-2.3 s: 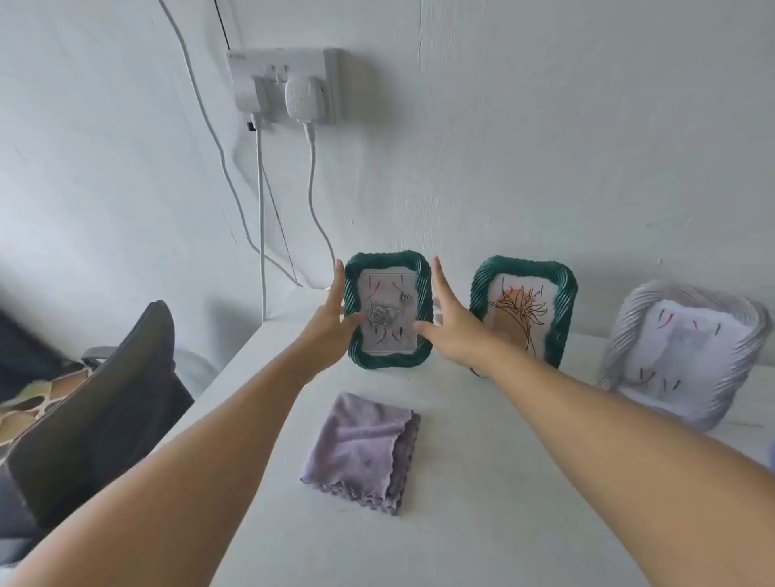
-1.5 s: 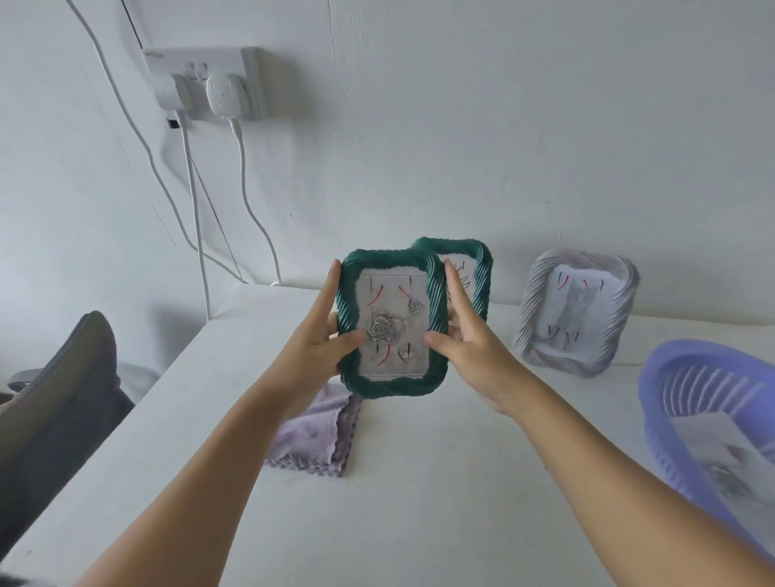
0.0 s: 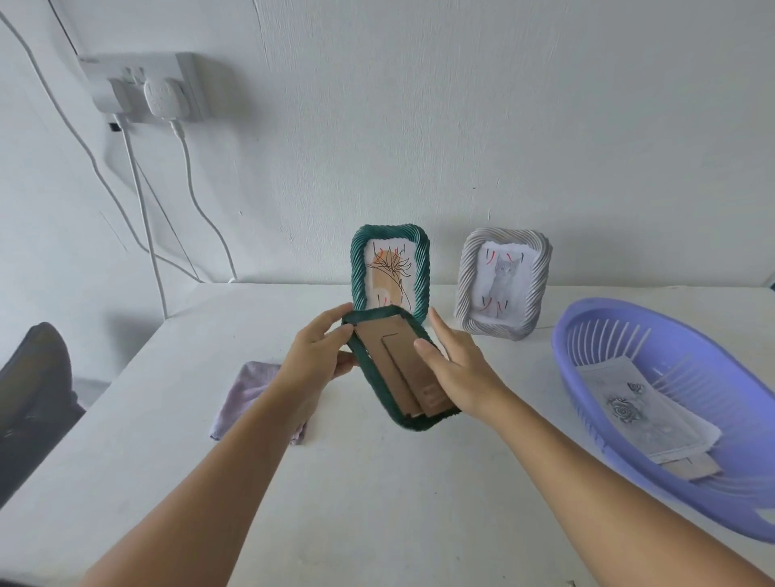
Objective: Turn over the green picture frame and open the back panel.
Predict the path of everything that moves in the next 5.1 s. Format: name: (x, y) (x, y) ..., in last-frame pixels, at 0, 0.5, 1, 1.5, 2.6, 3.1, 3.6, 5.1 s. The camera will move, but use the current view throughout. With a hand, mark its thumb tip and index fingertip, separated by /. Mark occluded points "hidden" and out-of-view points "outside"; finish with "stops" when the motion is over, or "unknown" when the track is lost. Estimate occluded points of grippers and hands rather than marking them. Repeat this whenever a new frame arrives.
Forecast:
green woven picture frame: (402, 368) (410, 401) (413, 410) (412, 410) (404, 398) stops
brown cardboard back panel: (403, 366) (408, 399) (411, 409) (411, 409) (403, 396) (402, 394) (401, 395) (414, 398)
left hand: (349, 329)/(358, 309) (370, 357)/(368, 349) (377, 358)/(369, 352) (362, 360)/(366, 352) (360, 383)/(348, 356) (378, 459)/(375, 431) (377, 460)/(378, 445) (360, 400)/(365, 376)
right hand: (417, 338)/(430, 304) (415, 375)/(439, 340) (429, 353)/(441, 355) (434, 351)/(444, 359) (436, 381)/(439, 357) (434, 458)/(436, 428) (433, 456)/(434, 429) (449, 384)/(442, 361)

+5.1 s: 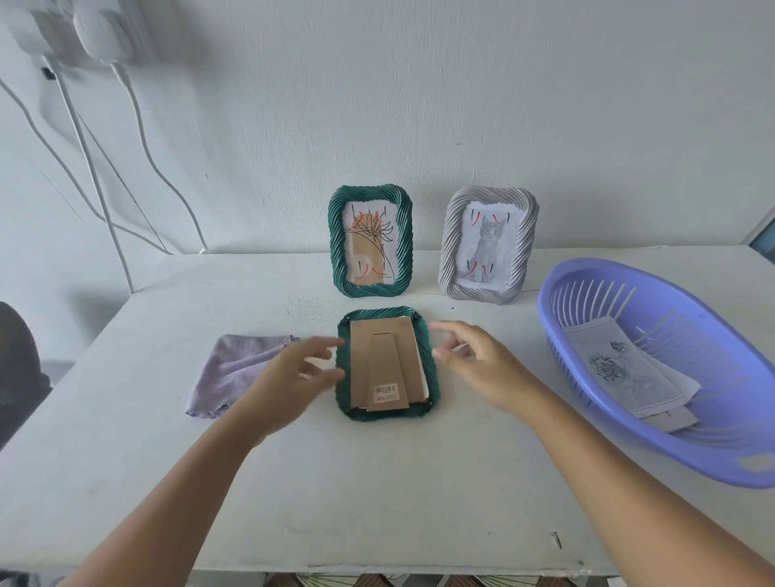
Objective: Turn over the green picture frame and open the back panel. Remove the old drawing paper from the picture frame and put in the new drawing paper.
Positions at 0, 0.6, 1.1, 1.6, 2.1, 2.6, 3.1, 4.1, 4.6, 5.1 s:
green woven picture frame: (387, 364) (407, 365) stops
brown cardboard back panel: (386, 363) (386, 363) (406, 363) (406, 363) (405, 360) (405, 346) (360, 344) (305, 370) stops
left hand: (342, 369)/(347, 344) (355, 348)/(366, 332) (360, 349)/(368, 326) (359, 348)/(364, 322) (359, 348)/(366, 326) (383, 330)/(376, 290) (334, 335)/(324, 304) (282, 360)/(283, 351) (355, 332)/(351, 308) (362, 345)/(362, 325)
right hand: (433, 349)/(426, 327) (452, 350)/(445, 324) (412, 340)/(421, 313) (386, 357)/(410, 348) (390, 350)/(415, 334) (391, 333)/(422, 303) (388, 328)/(392, 291) (323, 368)/(331, 343) (414, 334)/(422, 309) (425, 350)/(434, 320)

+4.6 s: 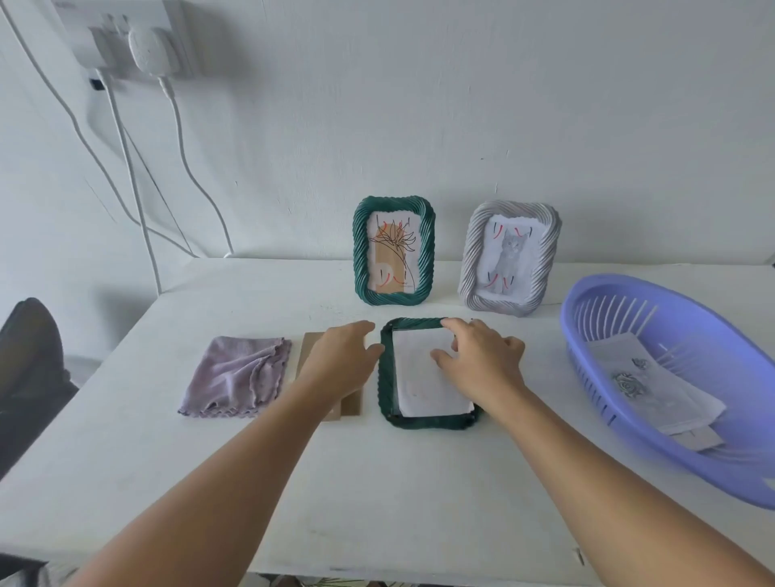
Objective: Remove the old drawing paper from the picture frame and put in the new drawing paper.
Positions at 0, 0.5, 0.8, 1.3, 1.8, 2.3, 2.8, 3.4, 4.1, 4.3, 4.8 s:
white drawing paper with gray sketch: (431, 373) (433, 373) (436, 368) (442, 338) (508, 359) (575, 381) (567, 385) stops
white drawing paper with rose sketch: (644, 385) (644, 385) (644, 385) (644, 385) (644, 385) (644, 385) (644, 385) (637, 380) (638, 360) (644, 347) (520, 299)
left hand: (376, 338)/(373, 315) (382, 352)/(383, 333) (384, 351)/(377, 321) (423, 322)/(394, 285) (489, 340)/(458, 294) (551, 357)/(513, 314) (542, 331)/(512, 296) (584, 347)/(550, 305) (594, 344)/(560, 301) (605, 340)/(564, 296) (502, 265)/(478, 267)
right hand: (435, 343)/(443, 318) (446, 359)/(454, 330) (453, 346)/(452, 309) (462, 326)/(474, 287) (573, 344)/(599, 300) (602, 333)/(635, 286) (600, 336)/(626, 305) (642, 390)/(656, 362) (679, 343)/(677, 302) (671, 320)/(687, 270) (527, 299)/(538, 233)

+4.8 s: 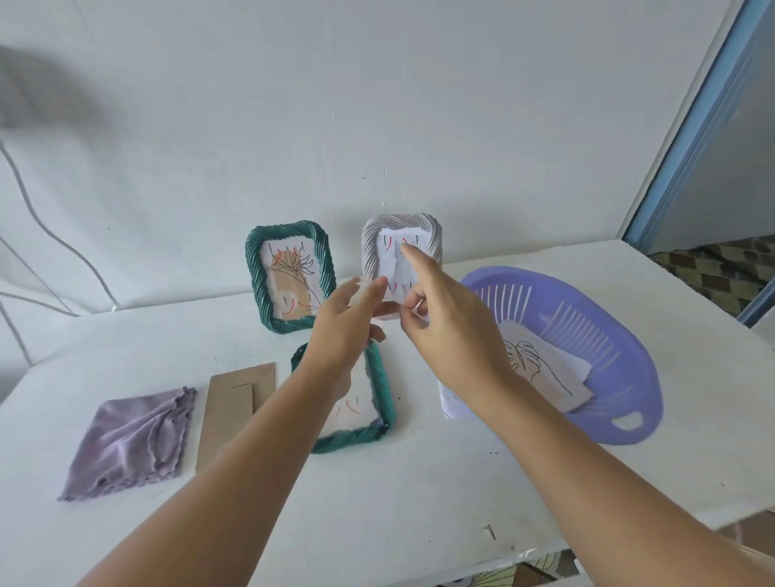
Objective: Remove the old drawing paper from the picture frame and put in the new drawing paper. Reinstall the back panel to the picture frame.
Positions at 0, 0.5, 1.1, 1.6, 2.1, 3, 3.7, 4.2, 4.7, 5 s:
brown cardboard back panel: (235, 414) (235, 414) (235, 414) (235, 414) (235, 414) (235, 414) (238, 413) (270, 352) (326, 351) (333, 369)
white drawing paper with rose sketch: (397, 307) (321, 364) (323, 387) (326, 386) (329, 391) (327, 389) (327, 389) (315, 410) stops
left hand: (380, 278)/(367, 281) (302, 337)/(291, 303) (311, 376)/(307, 342) (314, 376)/(306, 343) (315, 384)/(314, 360) (323, 382)/(312, 359) (253, 390)/(242, 372) (282, 331)/(266, 303) (298, 347)/(284, 307) (309, 362)/(293, 323)
right hand: (405, 306)/(400, 245) (339, 345)/(330, 313) (350, 370)/(344, 339) (352, 368)/(347, 338) (354, 383)/(352, 352) (355, 383)/(356, 356) (354, 381)/(354, 356) (315, 341)/(317, 292) (353, 344)/(358, 294) (354, 367)/(361, 312)

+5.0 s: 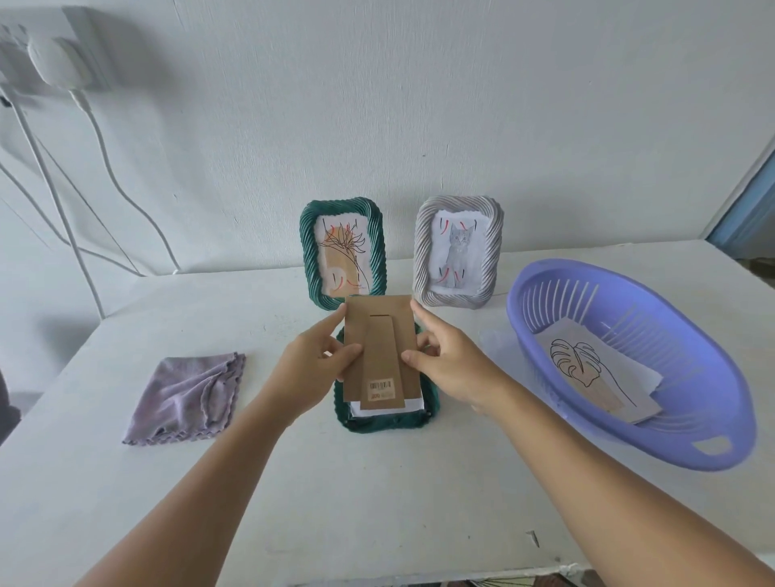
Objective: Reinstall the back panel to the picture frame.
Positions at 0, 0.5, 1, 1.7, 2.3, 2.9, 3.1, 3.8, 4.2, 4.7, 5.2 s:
brown cardboard back panel: (381, 351) (383, 364) (385, 369) (384, 372) (384, 372) (379, 357) (376, 353) (289, 369) stops
white drawing paper with rose sketch: (387, 410) (387, 410) (387, 410) (387, 410) (387, 410) (387, 410) (387, 410) (377, 366) (383, 365) (389, 369) (380, 345)
left hand: (357, 341)/(343, 300) (362, 358)/(347, 316) (362, 365)/(354, 328) (360, 366)/(356, 356) (360, 359)/(348, 344) (351, 335)/(340, 324) (352, 335)/(358, 318) (263, 357)/(262, 347) (302, 349)/(301, 328) (379, 380)/(354, 364) (366, 340)/(332, 298)
right hand: (401, 350)/(412, 295) (399, 359)/(409, 308) (400, 370)/(406, 321) (402, 371)/(408, 337) (382, 353)/(395, 333) (360, 349)/(398, 330) (358, 341)/(394, 324) (399, 351)/(414, 328) (399, 356)/(416, 328) (397, 365)/(416, 329) (404, 332)/(413, 286)

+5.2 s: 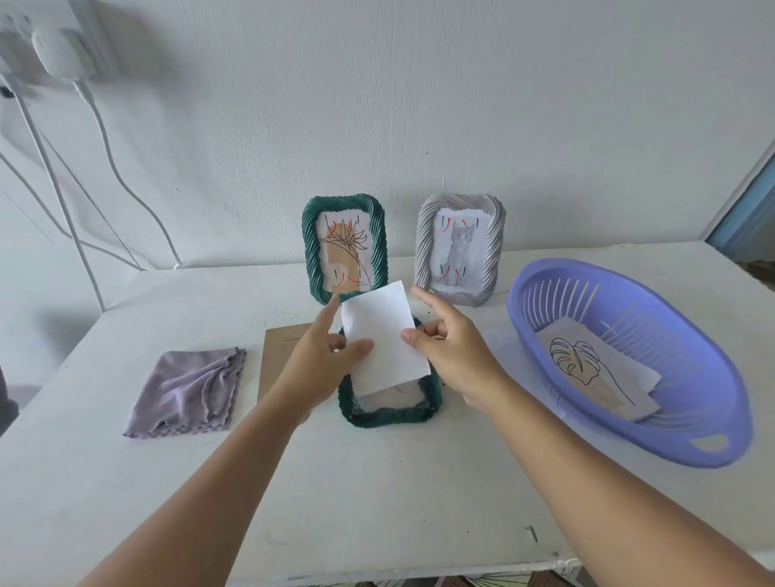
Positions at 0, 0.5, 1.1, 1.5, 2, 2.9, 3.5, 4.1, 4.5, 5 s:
brown cardboard back panel: (292, 367) (292, 367) (292, 367) (292, 367) (292, 367) (286, 357) (362, 321) (383, 350) (389, 360) (387, 364)
white drawing paper with rose sketch: (384, 339) (385, 359) (388, 360) (389, 367) (390, 367) (388, 367) (393, 393) (393, 393) (393, 393) hidden
left hand: (367, 336)/(334, 294) (366, 352)/(367, 331) (371, 356)/(370, 336) (372, 361)/(367, 340) (370, 360)/(361, 339) (298, 348)/(283, 324) (362, 301)/(347, 282) (359, 349)/(351, 316) (364, 358)/(352, 324) (364, 363)/(357, 332)
right hand: (406, 329)/(414, 283) (409, 355)/(399, 337) (411, 357)/(400, 338) (411, 362)/(403, 342) (411, 360)/(404, 342) (409, 347)/(404, 330) (385, 319)/(391, 267) (404, 352)/(415, 305) (407, 359)/(417, 312) (407, 365)/(413, 320)

